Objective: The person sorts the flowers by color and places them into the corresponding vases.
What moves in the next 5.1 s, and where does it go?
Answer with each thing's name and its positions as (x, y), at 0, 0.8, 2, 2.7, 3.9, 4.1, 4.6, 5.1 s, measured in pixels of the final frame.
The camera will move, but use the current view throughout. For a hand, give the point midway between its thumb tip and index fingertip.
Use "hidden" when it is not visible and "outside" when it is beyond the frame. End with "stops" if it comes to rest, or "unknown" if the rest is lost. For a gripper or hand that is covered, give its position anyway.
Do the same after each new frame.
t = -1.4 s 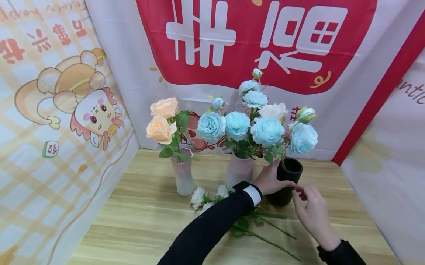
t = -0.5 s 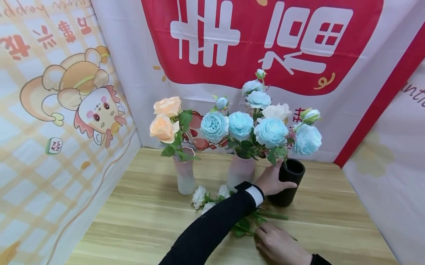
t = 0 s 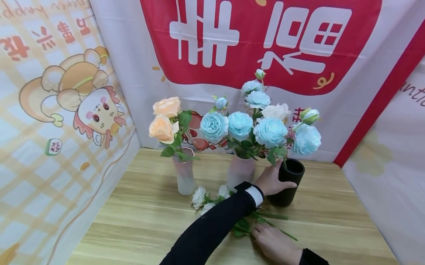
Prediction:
white rose: (244, 231) (250, 240) (268, 239) (282, 223) (342, 176) (354, 172) (384, 177) (381, 171)
right hand: (251, 236) (264, 239) (297, 233) (300, 218) (319, 197) (321, 191) (352, 177) (353, 166)

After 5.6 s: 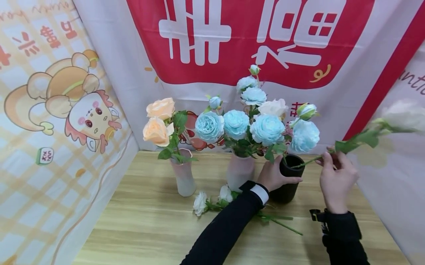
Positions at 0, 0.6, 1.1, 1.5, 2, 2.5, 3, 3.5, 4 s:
white rose: (362, 138) (308, 118) (291, 132) stops
white rose: (216, 207) (216, 207) (216, 207) (216, 207) (216, 207) (216, 207) (218, 206) (221, 213) (250, 222)
right hand: (321, 149) (298, 156) (309, 173) (290, 212) (268, 218) (259, 214) (257, 216) (260, 218) (264, 220)

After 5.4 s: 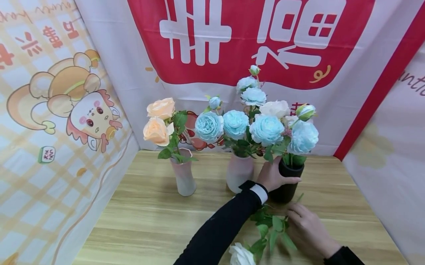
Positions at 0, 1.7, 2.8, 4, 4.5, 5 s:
white rose: (266, 236) (357, 179) (381, 151) (312, 144) stops
right hand: (284, 215) (311, 189) (329, 158) (306, 166) (291, 203) (273, 217)

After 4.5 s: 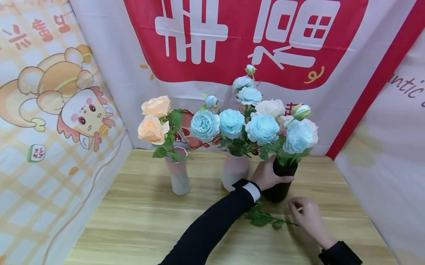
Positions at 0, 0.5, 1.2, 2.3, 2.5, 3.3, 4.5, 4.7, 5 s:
white rose: (264, 216) (263, 216) (264, 215) (273, 223) (281, 221) (312, 197) (366, 147) (370, 147) (364, 145)
right hand: (285, 202) (267, 215) (272, 216) (285, 214) (294, 211) (308, 195) (336, 155) (339, 150) (328, 150)

